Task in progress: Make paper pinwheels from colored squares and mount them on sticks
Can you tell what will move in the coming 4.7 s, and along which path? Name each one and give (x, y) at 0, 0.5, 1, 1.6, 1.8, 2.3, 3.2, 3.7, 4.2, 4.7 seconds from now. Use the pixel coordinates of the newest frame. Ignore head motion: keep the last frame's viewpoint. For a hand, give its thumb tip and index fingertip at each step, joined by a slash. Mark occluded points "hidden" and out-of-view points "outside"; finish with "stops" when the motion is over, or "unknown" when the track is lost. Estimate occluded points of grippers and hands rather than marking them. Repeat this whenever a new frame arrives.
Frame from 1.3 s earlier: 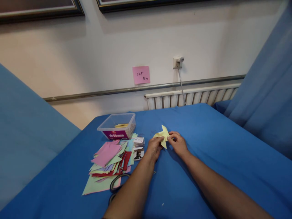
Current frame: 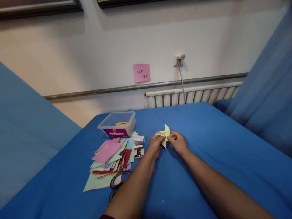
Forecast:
yellow paper pinwheel: (165, 135) (169, 137) (147, 127) (129, 133) (130, 133) (135, 133) (152, 130) (138, 129) (137, 130) (135, 130)
black-handled scissors: (121, 181) (121, 181) (121, 181) (130, 191) (132, 182) (130, 177) stops
small open box of pins: (139, 152) (139, 152) (139, 152) (139, 152) (139, 152) (142, 152) (164, 138) (146, 149) hidden hidden
left hand: (167, 137)/(166, 137) (169, 140)/(167, 139) (148, 129)/(147, 129) (131, 136)/(129, 135) (131, 136)/(129, 134) (137, 136)/(135, 135) (154, 132)/(152, 133) (140, 131)/(138, 131) (139, 132)/(138, 133) (138, 132)/(135, 132)
right hand: (168, 136)/(170, 137) (168, 137)/(171, 134) (166, 140)/(166, 138) (142, 185)/(140, 179) (146, 171)/(144, 168) (145, 156)/(144, 154) (167, 139)/(165, 138) (149, 151)/(147, 151) (143, 150)/(142, 149) (144, 149)/(143, 151)

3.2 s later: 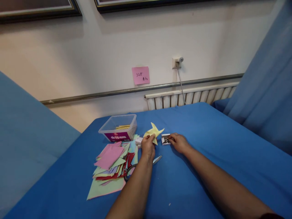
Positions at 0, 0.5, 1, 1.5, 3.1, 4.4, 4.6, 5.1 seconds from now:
yellow paper pinwheel: (154, 132) (141, 131) (140, 132) (138, 132) (138, 133) (139, 133) (139, 133) (136, 132)
small open box of pins: (167, 140) (149, 151) hidden hidden hidden hidden hidden hidden
left hand: (157, 134)/(155, 135) (144, 133)/(141, 133) (143, 135)/(141, 135) (141, 134)/(138, 135) (141, 135)/(139, 136) (141, 134)/(140, 137) (142, 135)/(140, 137) (139, 134)/(137, 136)
right hand: (170, 140)/(167, 140) (152, 154)/(150, 154) (146, 152)/(145, 152) (147, 152)/(147, 153) (144, 156)/(144, 154) (144, 155)/(143, 153) (143, 154)/(142, 152) (145, 149)/(145, 152)

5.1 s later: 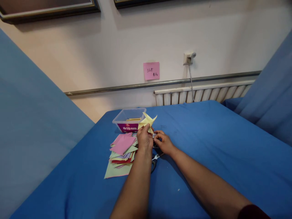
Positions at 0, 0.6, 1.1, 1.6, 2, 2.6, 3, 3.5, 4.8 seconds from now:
yellow paper pinwheel: (148, 122) (168, 128) (170, 129) (173, 130) stops
left hand: (150, 124)/(148, 126) (169, 129)/(167, 130) (172, 131)/(169, 131) (174, 132)/(171, 133) stops
right hand: (155, 139)/(154, 141) (176, 138)/(176, 140) (178, 136)/(177, 136) (179, 138)/(179, 138) (180, 136)/(179, 137) (181, 136)/(180, 137) (182, 137)/(181, 138) (182, 136)/(181, 137) (177, 133)/(176, 134)

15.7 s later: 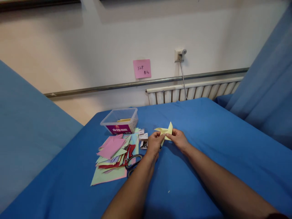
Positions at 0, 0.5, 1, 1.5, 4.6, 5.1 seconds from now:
yellow paper pinwheel: (166, 133) (166, 132) (166, 129) (159, 127) (165, 141) hidden
wooden stick: hidden hidden hidden hidden (114, 108) (134, 141)
left hand: (166, 134)/(164, 135) (166, 134)/(164, 134) (167, 135)/(167, 131) (163, 132)/(164, 133) (170, 140)/(169, 142) unknown
right hand: (165, 134)/(164, 132) (165, 134)/(165, 132) (170, 132)/(168, 132) (164, 140)/(160, 130) (115, 115)/(119, 116) (139, 138)/(140, 138)

